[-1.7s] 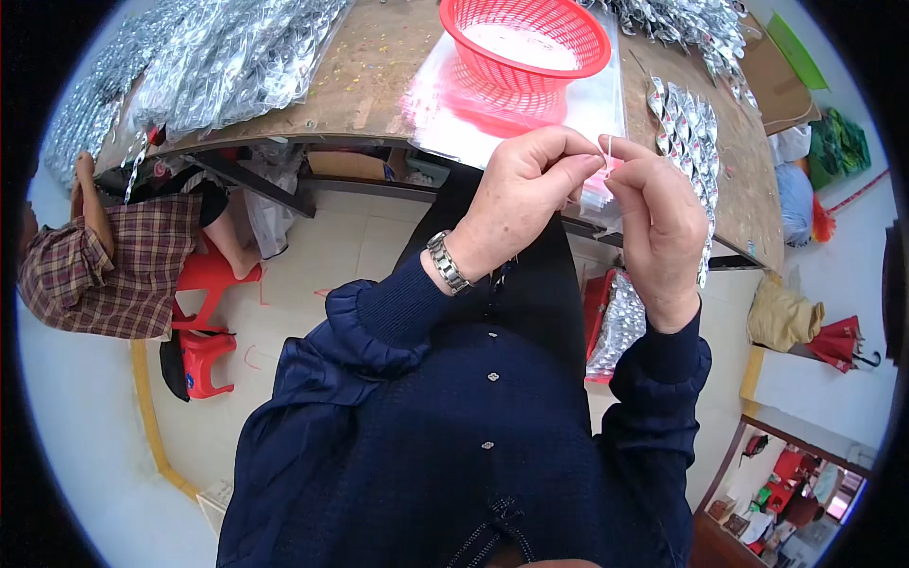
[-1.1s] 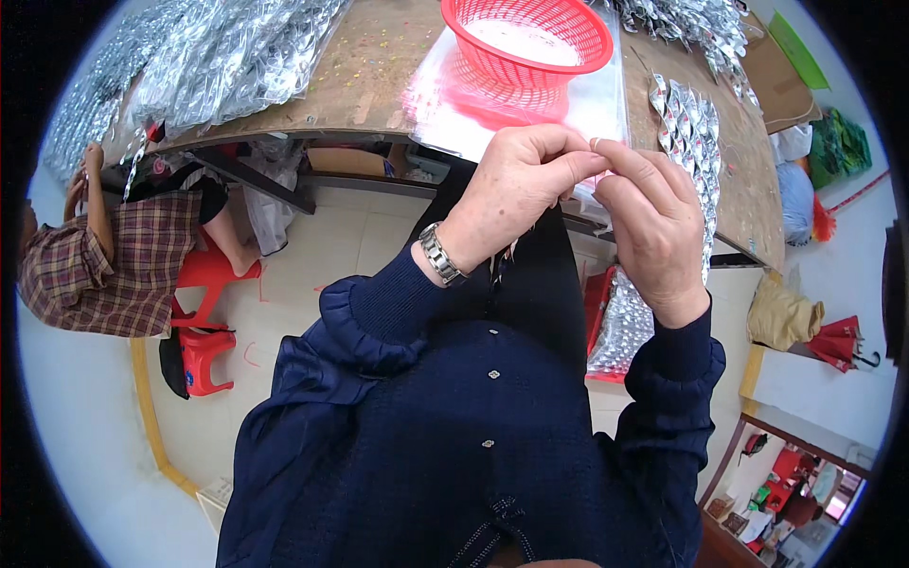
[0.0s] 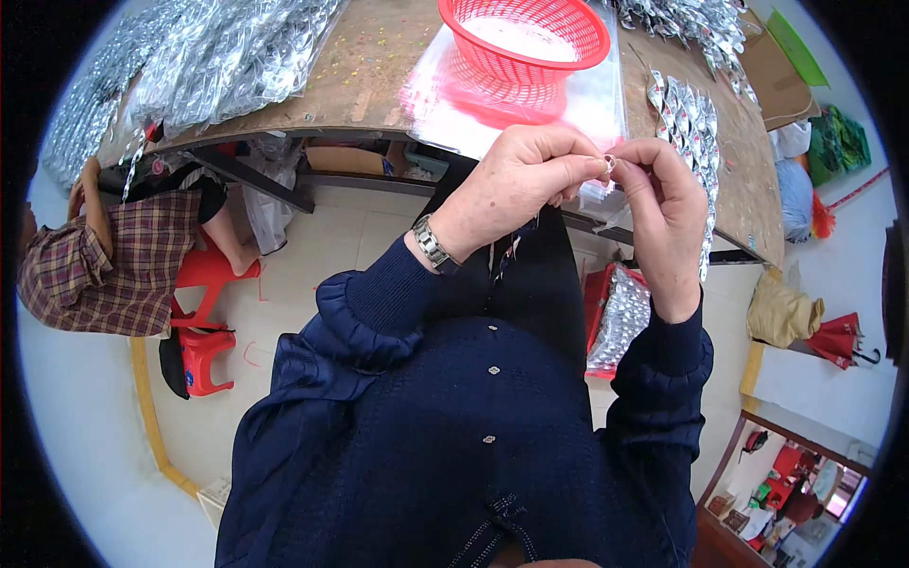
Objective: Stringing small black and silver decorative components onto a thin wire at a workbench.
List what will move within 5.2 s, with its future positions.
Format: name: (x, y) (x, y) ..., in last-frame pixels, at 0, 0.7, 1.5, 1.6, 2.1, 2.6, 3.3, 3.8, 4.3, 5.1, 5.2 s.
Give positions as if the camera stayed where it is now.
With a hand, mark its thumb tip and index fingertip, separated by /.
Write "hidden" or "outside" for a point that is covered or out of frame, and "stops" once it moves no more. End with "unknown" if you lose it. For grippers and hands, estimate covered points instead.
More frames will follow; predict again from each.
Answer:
twisted silver spiral strip: (508, 248) (506, 248) (506, 256) (506, 256) (504, 262) (504, 264) (502, 274) (502, 278) (500, 276) (502, 263) (501, 260)
thin white string: (609, 163) (606, 158) (602, 157) (603, 157) (605, 161) (605, 159) (605, 163) (603, 160) (602, 163) (624, 174) (626, 174)
right hand: (623, 164)/(623, 164) (628, 158)/(629, 151) (616, 166)/(618, 162) (616, 166)/(618, 162) (618, 171)/(622, 166) (618, 169)/(622, 163) (621, 170)/(626, 168) (618, 169)/(624, 165) (616, 169)/(620, 167) (675, 170)/(668, 161) (679, 170)/(673, 161)

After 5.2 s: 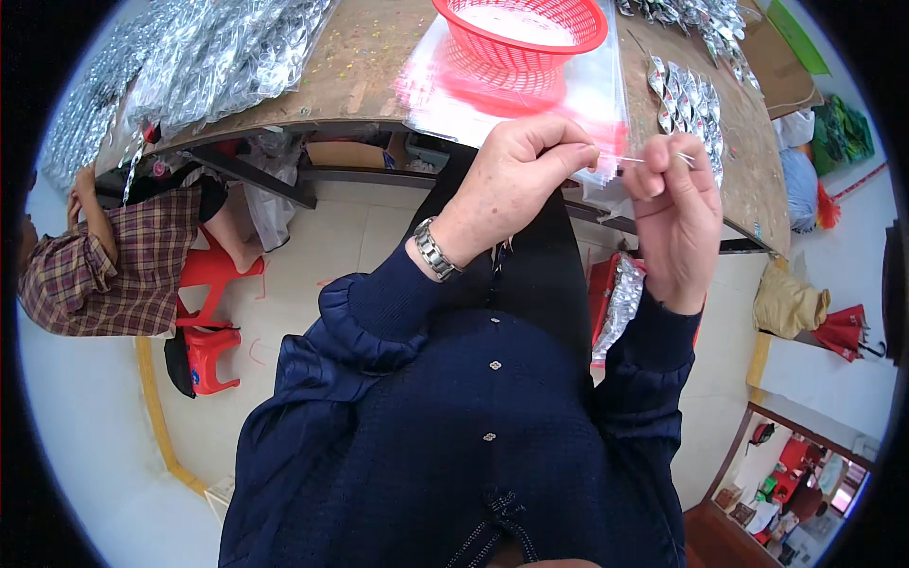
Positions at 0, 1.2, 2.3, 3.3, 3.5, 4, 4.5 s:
twisted silver spiral strip: (501, 250) (498, 243) (495, 248) (573, 255) (647, 249) (723, 169) (713, 149)
thin white string: (628, 159) (600, 168) (626, 174) (623, 153) (650, 145) hidden hidden
left hand: (590, 150)/(595, 155) (557, 156)/(564, 163) (537, 169)/(542, 182) (637, 130)/(651, 126) (625, 140)/(635, 102) (576, 192)/(590, 191) (526, 159)/(543, 155)
right hand: (683, 154)/(676, 145) (655, 174)/(642, 158) (703, 179)/(705, 184) (572, 238)/(568, 237) (662, 211)/(655, 218) (722, 129)/(720, 135) (704, 106)/(713, 111)

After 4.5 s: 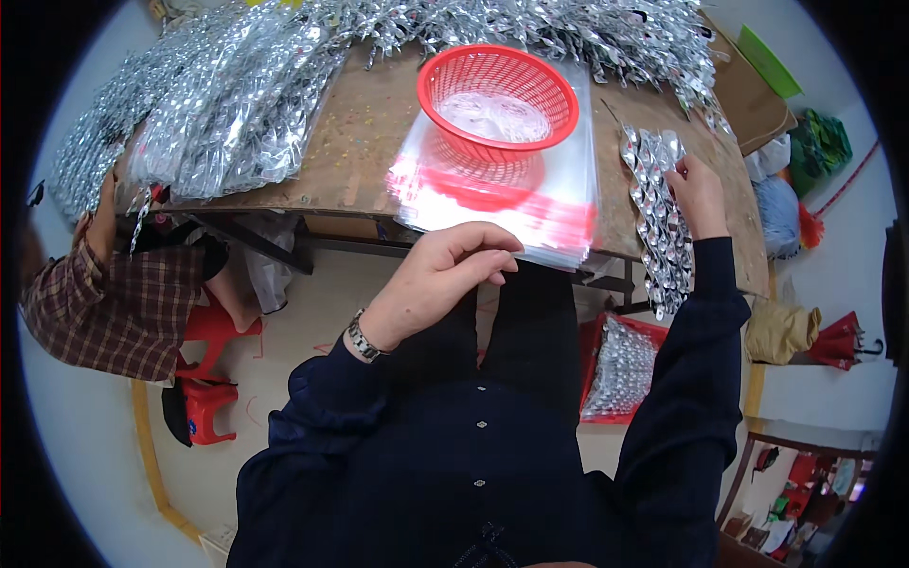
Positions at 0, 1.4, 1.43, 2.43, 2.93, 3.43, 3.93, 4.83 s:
twisted silver spiral strip: hidden hidden hidden (604, 61) (454, 155) (388, 227) (428, 239) (425, 248)
left hand: (502, 256)/(518, 249) (440, 223)/(458, 215) (440, 223)/(458, 215) (456, 241)/(475, 237) (366, 166)/(410, 132) (348, 171)/(388, 148) (435, 199)/(454, 218) (431, 205)/(452, 224)
right hand: (674, 168)/(683, 171) (528, 40)/(519, 58) (532, 40)/(523, 56) (682, 109)/(666, 96) (584, 278)/(573, 244) (513, 296)/(507, 276) (528, 102)/(531, 97) (519, 95)/(524, 96)

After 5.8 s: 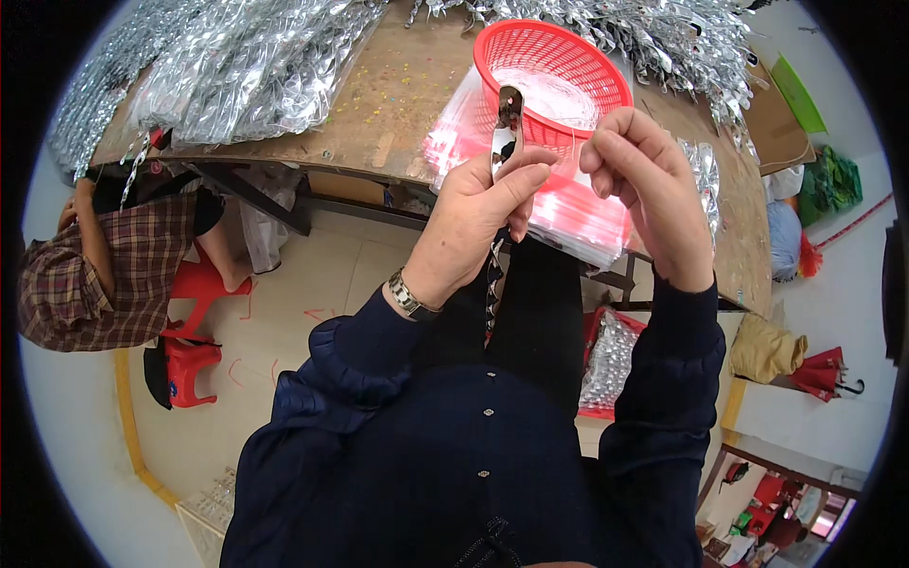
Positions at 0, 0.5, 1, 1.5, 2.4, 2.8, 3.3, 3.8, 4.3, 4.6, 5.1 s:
twisted silver spiral strip: (500, 206) (506, 211) (505, 219) (515, 218) (473, 226) (523, 230) (508, 255) (533, 270) (551, 264) (553, 266) (556, 273)
thin white string: (571, 156) (558, 200) (559, 251) (572, 259) (579, 254) (568, 247) (582, 256) (584, 290) (595, 271) (596, 257) (595, 254)
left hand: (536, 165)/(553, 162) (543, 163)/(554, 175) (542, 172)/(551, 180) (564, 214)/(574, 207) (519, 208)/(523, 216) (557, 240)/(557, 248) (543, 233)/(553, 248) (548, 236)/(568, 255) (564, 262)/(575, 265) (566, 265)/(576, 266) (569, 276)/(576, 274)
right hand: (605, 134)/(599, 144) (567, 221)/(570, 229) (578, 267)/(580, 274) (600, 259)/(600, 265) (630, 261)/(629, 266) (589, 265)/(586, 231) (605, 262)/(604, 265) (617, 266)/(620, 271) (611, 270)/(610, 273) (607, 268)/(606, 271) (603, 268)/(605, 272)

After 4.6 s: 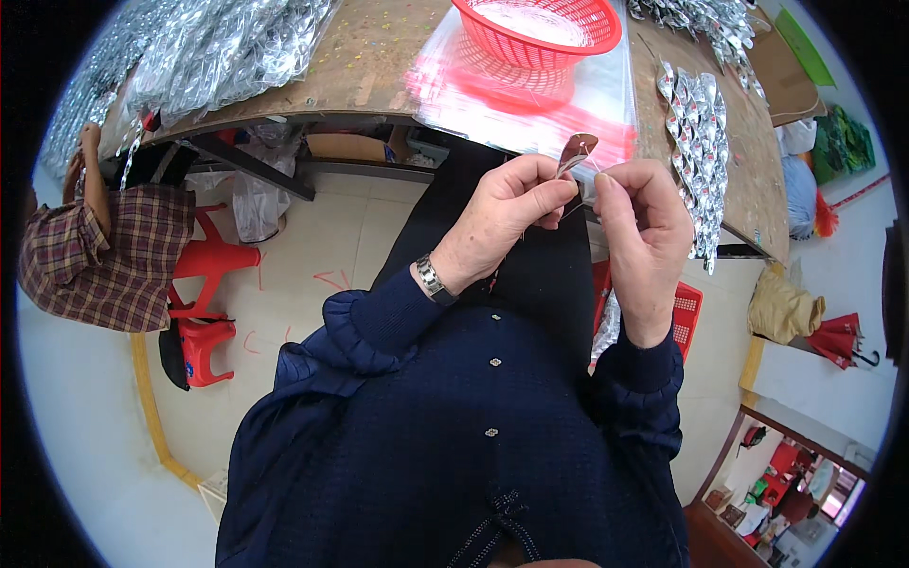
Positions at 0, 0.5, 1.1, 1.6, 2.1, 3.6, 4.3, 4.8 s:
twisted silver spiral strip: (548, 187) (552, 194) (575, 208) (579, 222) (551, 254) (538, 207) (532, 200) (525, 198)
thin white string: (592, 170) (592, 169) (596, 180) (588, 196) (597, 211) (593, 152) (587, 143) (584, 130)
left hand: (563, 185)/(575, 187) (567, 196)/(575, 196) (578, 224)/(582, 212) (580, 243)/(586, 227) (574, 212)/(594, 200) (496, 91)/(512, 90) (489, 69)/(508, 70) (497, 64)/(515, 69)
right hand: (606, 182)/(605, 185) (602, 183)/(604, 188) (610, 186)/(609, 187) (615, 199)/(614, 192) (618, 218)/(618, 215) (665, 204)/(654, 182) (656, 178)/(648, 165) (650, 145)/(642, 140)

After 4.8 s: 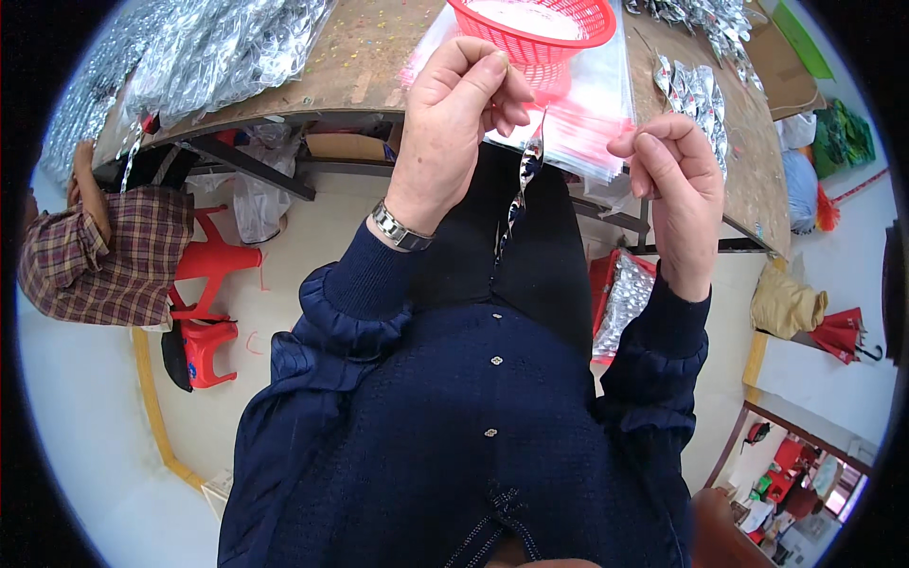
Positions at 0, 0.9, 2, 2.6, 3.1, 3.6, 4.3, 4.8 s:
twisted silver spiral strip: (521, 192) (513, 205) (513, 210) (512, 210) (508, 211) (508, 218) (505, 230) (506, 233)
thin white string: (579, 122) (577, 121) (584, 133) (590, 133) (581, 135) (584, 135) (590, 142) (610, 134)
left hand: (491, 59)/(509, 64) (552, 103)/(557, 90) (570, 127)/(579, 130) (572, 134)/(581, 133) (568, 135)/(577, 134) (574, 139)/(582, 137) (576, 149)/(576, 145) (588, 139)/(595, 128)
right hand: (646, 137)/(638, 131) (580, 133)/(574, 109) (590, 142)/(586, 114) (580, 150)/(580, 117) (573, 153)/(572, 118) (596, 150)/(590, 121) (606, 148)/(610, 140) (625, 139)/(624, 140)

